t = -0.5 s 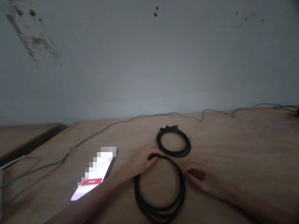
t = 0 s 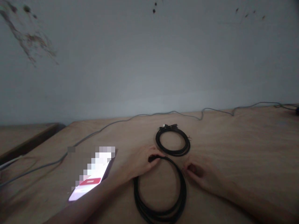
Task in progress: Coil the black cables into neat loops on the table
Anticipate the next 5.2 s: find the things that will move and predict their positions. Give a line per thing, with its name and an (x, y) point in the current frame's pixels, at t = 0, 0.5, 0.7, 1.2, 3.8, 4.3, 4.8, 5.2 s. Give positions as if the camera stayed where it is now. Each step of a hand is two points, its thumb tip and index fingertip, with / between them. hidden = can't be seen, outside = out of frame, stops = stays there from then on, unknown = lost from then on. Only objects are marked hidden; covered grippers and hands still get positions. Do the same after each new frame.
left hand: (159, 158)/(166, 158) (158, 158)/(165, 158) (158, 158)/(165, 158) (158, 158)/(165, 158) (158, 160)/(165, 158) (158, 160)/(165, 157) (158, 161)/(161, 157) (157, 160)/(159, 158)

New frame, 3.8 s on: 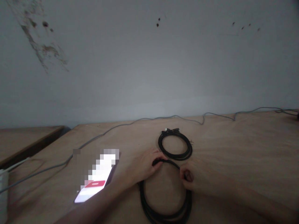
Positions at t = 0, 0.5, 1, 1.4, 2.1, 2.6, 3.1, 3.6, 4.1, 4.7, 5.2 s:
left hand: (161, 163)/(168, 161) (161, 164)/(169, 161) (162, 164)/(164, 160) (160, 164)/(162, 162) (158, 164)/(162, 163) (161, 165)/(163, 166) stops

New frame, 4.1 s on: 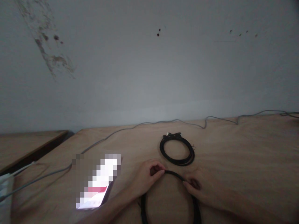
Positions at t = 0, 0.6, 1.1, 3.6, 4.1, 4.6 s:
large black cable coil: (171, 200) (168, 199) (169, 199) (174, 200) (175, 200) (179, 200)
right hand: (184, 182)/(194, 193) (181, 184)/(191, 195) (182, 180)/(186, 192) (189, 178)/(187, 181) (184, 177)/(187, 181) unknown

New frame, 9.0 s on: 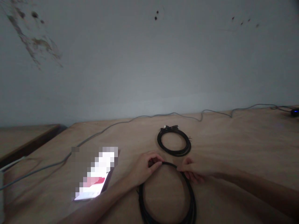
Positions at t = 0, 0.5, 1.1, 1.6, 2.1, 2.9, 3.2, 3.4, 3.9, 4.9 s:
large black cable coil: (167, 195) (166, 194) (167, 194) (166, 195) (166, 195) (164, 196) (161, 193) (161, 193) (173, 186) (178, 181)
thin black twist tie: hidden hidden hidden hidden hidden (179, 172) (169, 164) (161, 160) (155, 157) hidden
left hand: (162, 163)/(164, 164) (161, 163)/(163, 165) (161, 163)/(163, 166) (161, 163)/(163, 165) (161, 163)/(163, 165) (162, 169)/(158, 169) (154, 167)/(149, 168) (147, 168)/(142, 171) (151, 172)/(144, 183) (145, 158)/(140, 176)
right hand: (175, 167)/(184, 177) (180, 174)/(184, 178) (185, 172)/(181, 174) (177, 166)/(188, 180) unknown

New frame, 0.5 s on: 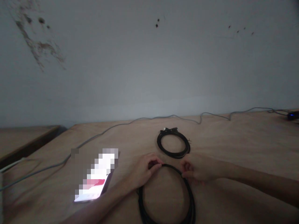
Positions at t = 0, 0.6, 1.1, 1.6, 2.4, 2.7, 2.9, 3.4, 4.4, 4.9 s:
large black cable coil: (166, 196) (167, 196) (166, 198) (166, 197) (164, 198) (161, 195) (161, 195) (173, 188) (178, 183) hidden
thin black twist tie: hidden hidden hidden hidden (179, 174) (169, 166) (161, 162) (155, 159) hidden hidden
left hand: (162, 165)/(164, 167) (161, 165)/(163, 168) (162, 165)/(163, 167) (162, 165)/(163, 167) (162, 171)/(159, 170) (154, 169)/(149, 170) (147, 170)/(142, 173) (152, 174)/(144, 185) (146, 160)/(141, 177) (148, 162)/(141, 179)
right hand: (180, 176)/(184, 181) (185, 174)/(181, 176) (177, 168)/(188, 182) unknown

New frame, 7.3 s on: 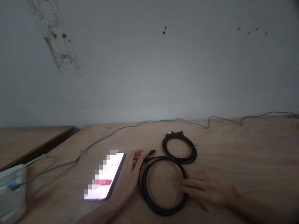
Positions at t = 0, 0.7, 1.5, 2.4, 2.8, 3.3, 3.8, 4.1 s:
large black cable coil: (164, 185) (165, 188) (167, 201) stops
left hand: (143, 155)/(143, 153) (149, 171)/(149, 158) (151, 177)/(157, 166) stops
right hand: (193, 201)/(181, 193) (186, 170)/(184, 170) (186, 172)/(181, 170) (187, 170)/(187, 173) (186, 169)/(188, 174) (187, 175)/(181, 175) (185, 171)/(188, 175) (184, 170)/(190, 178)

